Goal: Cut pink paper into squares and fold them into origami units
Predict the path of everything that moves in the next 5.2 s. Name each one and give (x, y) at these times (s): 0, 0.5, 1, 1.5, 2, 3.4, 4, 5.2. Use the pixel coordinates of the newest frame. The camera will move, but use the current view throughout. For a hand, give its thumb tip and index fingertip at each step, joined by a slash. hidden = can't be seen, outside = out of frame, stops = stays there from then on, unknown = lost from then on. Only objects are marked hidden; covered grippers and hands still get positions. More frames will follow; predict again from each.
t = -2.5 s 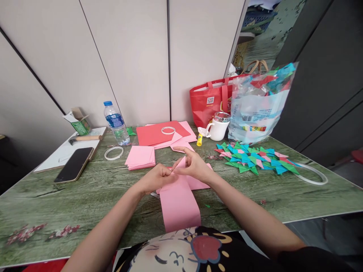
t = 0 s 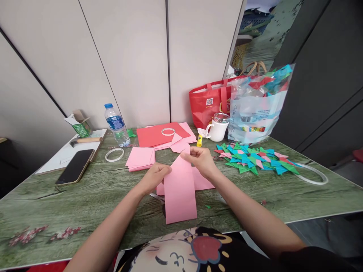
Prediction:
pink paper strip folded into triangles: (180, 189) (172, 161) (162, 149) (164, 147) (163, 151) (159, 149) stops
left hand: (171, 169)/(164, 178) (159, 155)/(156, 162) (145, 151)/(145, 158) (160, 155)/(159, 152) (153, 156)/(153, 153) (171, 162)/(165, 146) (170, 161)/(167, 158) (169, 161)/(167, 161)
right hand: (182, 154)/(186, 158) (185, 155)/(182, 143) (181, 169)/(173, 161) (182, 157)/(187, 143) (182, 167)/(175, 157) (180, 156)/(183, 157) (174, 162)/(176, 165) (170, 167)/(175, 170)

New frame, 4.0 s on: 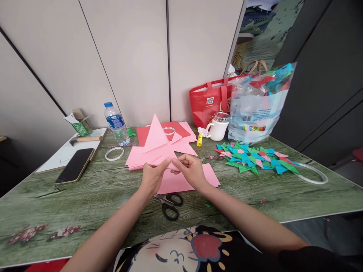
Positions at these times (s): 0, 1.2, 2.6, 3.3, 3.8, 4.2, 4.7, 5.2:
pink paper strip folded into triangles: (158, 147) (159, 148) (146, 145) (162, 147) (176, 148) stops
left hand: (170, 160)/(166, 157) (169, 160)/(167, 160) (161, 153)/(160, 152) (169, 161)/(164, 164) (177, 168)/(177, 170) (177, 172)/(176, 170) stops
right hand: (174, 161)/(176, 164) (170, 166)/(174, 169) (169, 166)/(165, 166) (174, 160)/(173, 160) (180, 153)/(182, 156) stops

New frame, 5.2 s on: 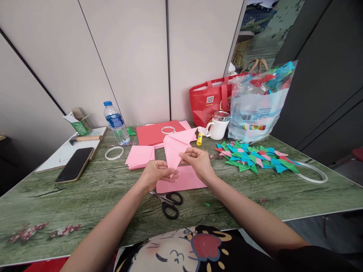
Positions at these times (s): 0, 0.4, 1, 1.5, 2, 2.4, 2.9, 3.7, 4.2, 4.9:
pink paper strip folded into triangles: (176, 148) (176, 148) (180, 146) (176, 147) (174, 148) (173, 149) (174, 151) (173, 154) (172, 156) (172, 153)
left hand: (177, 171)/(175, 169) (178, 170)/(174, 169) (179, 168)/(177, 172) (177, 168)/(179, 170) (177, 168)/(177, 168) (173, 166)/(173, 165) (170, 163)/(169, 161) (164, 157)/(159, 159) (163, 156)/(161, 159) (170, 161)/(173, 162)
right hand: (180, 154)/(183, 154) (176, 161)/(183, 161) (180, 155)/(187, 155) (176, 162)/(183, 161) (174, 165)/(182, 164) (174, 167)/(181, 164) (175, 167)/(183, 165) (176, 167)/(183, 165) (176, 168)/(183, 165) (177, 167)/(179, 164)

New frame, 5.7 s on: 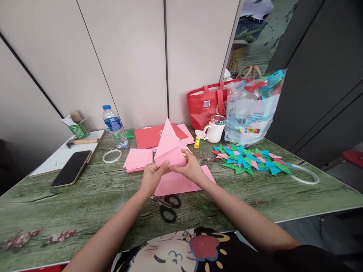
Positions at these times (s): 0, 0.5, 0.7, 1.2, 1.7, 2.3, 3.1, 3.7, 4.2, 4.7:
pink paper strip folded into triangles: (169, 147) (172, 150) (172, 151) (158, 144) (159, 146) (180, 146) stops
pink rectangular paper strip: (181, 183) (181, 183) (181, 183) (181, 183) (181, 183) (181, 183) (183, 178) (172, 160) (160, 149) (155, 149)
left hand: (170, 162)/(174, 166) (172, 164)/(174, 169) (172, 164)/(174, 170) (159, 154)/(160, 156) (163, 156)/(163, 160) (176, 193)/(177, 164) (175, 192)/(175, 187) (163, 160)/(161, 155) (161, 157)/(162, 151) (156, 154)/(155, 148)
right hand: (171, 168)/(178, 151) (172, 168)/(174, 160) (174, 168)/(176, 161) (181, 160)/(184, 150) (177, 160)/(179, 156) unknown

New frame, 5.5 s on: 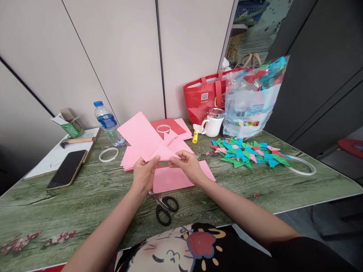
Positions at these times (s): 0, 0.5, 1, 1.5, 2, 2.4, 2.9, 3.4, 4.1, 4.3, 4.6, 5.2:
pink rectangular paper strip: (145, 138) (151, 153) (148, 150) (146, 144) (149, 146) (150, 146) (149, 147) (138, 145) stops
left hand: (160, 156)/(156, 149) (160, 156)/(154, 147) (161, 157)/(153, 145) (163, 159)/(155, 148) (166, 161)/(162, 152) (166, 161)/(164, 156) (166, 161)/(163, 156) (156, 153)/(150, 146) (154, 153)/(150, 147) (155, 153)/(150, 148) (155, 154)/(150, 147) (158, 155)/(154, 149)
right hand: (171, 160)/(173, 159) (170, 161)/(167, 162) (167, 170)/(169, 160) (164, 170)/(167, 167) (166, 167)/(167, 171) (166, 167)/(167, 172) (165, 167)/(167, 172) (165, 171)/(161, 167) (164, 170)/(160, 166) (165, 168)/(161, 170) stops

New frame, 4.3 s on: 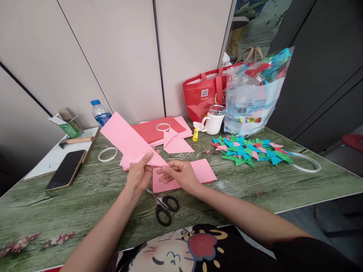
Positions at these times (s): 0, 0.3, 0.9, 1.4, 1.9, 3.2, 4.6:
pink rectangular paper strip: (130, 142) (132, 143) (133, 143) (129, 142) (131, 142) (158, 141) (159, 137)
left hand: (153, 152)/(149, 147) (153, 153)/(149, 146) (156, 154)/(152, 148) (154, 153)/(149, 147) (153, 152)/(148, 145) (167, 163)/(165, 157) (168, 162)/(168, 167)
right hand: (164, 168)/(160, 169) (163, 167)/(161, 171) (163, 167)/(162, 170) (162, 169)/(162, 171) (163, 168)/(164, 172) (171, 159)/(173, 160) (173, 156)/(174, 158)

